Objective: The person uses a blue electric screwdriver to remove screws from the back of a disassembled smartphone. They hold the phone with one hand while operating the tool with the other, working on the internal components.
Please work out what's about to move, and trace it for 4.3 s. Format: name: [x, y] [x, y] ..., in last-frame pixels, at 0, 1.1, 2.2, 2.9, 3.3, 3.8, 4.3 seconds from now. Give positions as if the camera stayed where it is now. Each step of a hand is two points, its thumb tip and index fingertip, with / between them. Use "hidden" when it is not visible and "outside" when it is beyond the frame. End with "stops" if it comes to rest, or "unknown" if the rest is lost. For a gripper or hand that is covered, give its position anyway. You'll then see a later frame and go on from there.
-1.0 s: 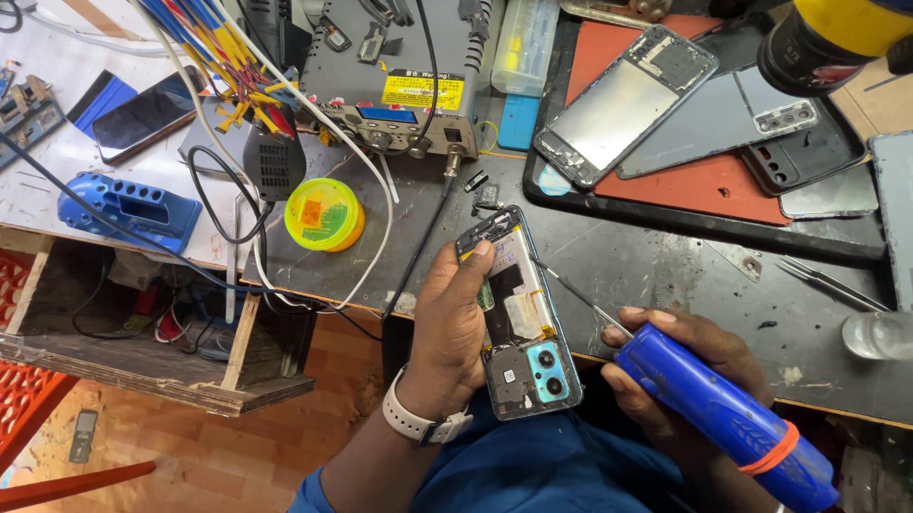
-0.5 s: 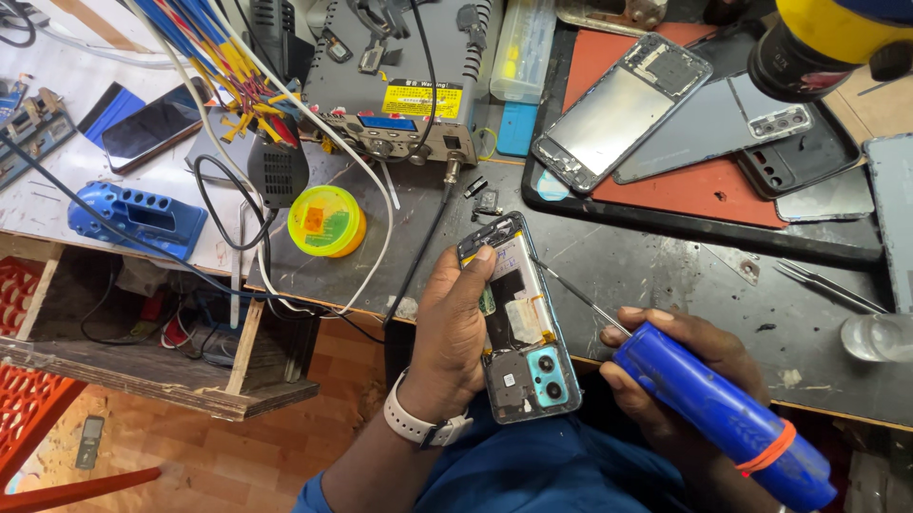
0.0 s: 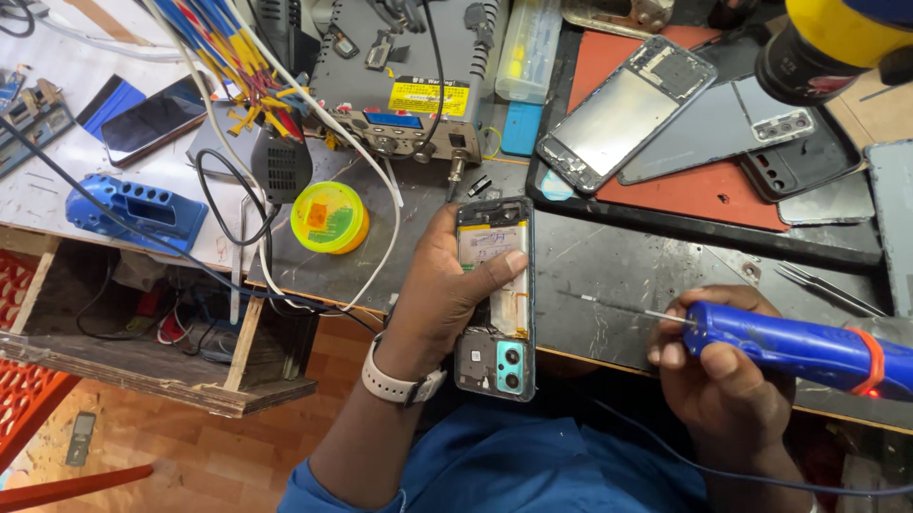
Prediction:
blue electric screwdriver: [796, 349] [777, 349] [772, 350] [759, 355] [782, 387] [781, 348] [753, 367]
left hand: [521, 261]/[499, 211] [528, 263]/[509, 214] [517, 254]/[506, 208] [519, 254]/[508, 207] [522, 256]/[496, 209] [523, 288]/[491, 195] [511, 284]/[497, 200]
right hand: [718, 353]/[697, 314] [687, 356]/[677, 310] [677, 346]/[670, 302] [664, 357]/[655, 300] [698, 386]/[677, 330] [684, 346]/[675, 296] [640, 356]/[659, 301]

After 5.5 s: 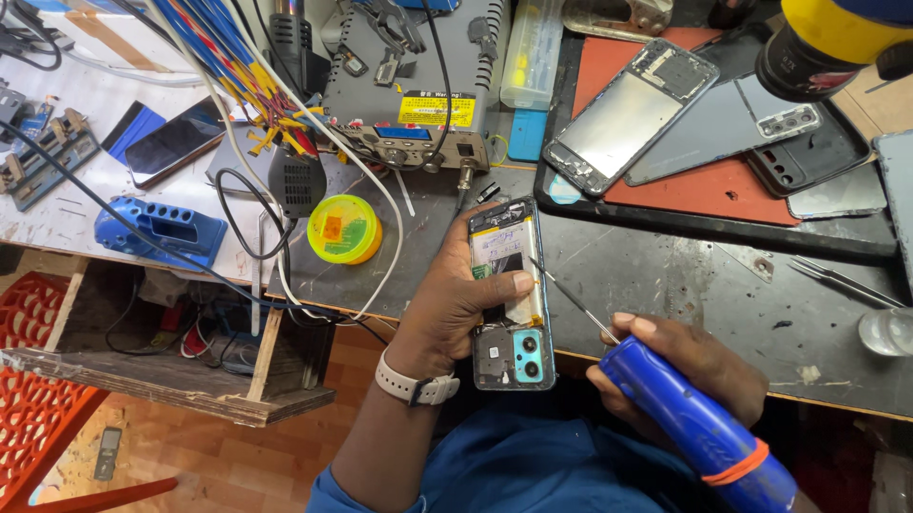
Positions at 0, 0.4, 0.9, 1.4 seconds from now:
blue electric screwdriver: [690, 422] [671, 430] [650, 428] [760, 430]
left hand: [527, 282]/[504, 207] [527, 281]/[502, 209] [527, 279]/[500, 208] [525, 265]/[467, 201]
right hand: [598, 376]/[643, 315] [581, 368]/[631, 327] [575, 369]/[620, 332] [648, 387]/[704, 335]

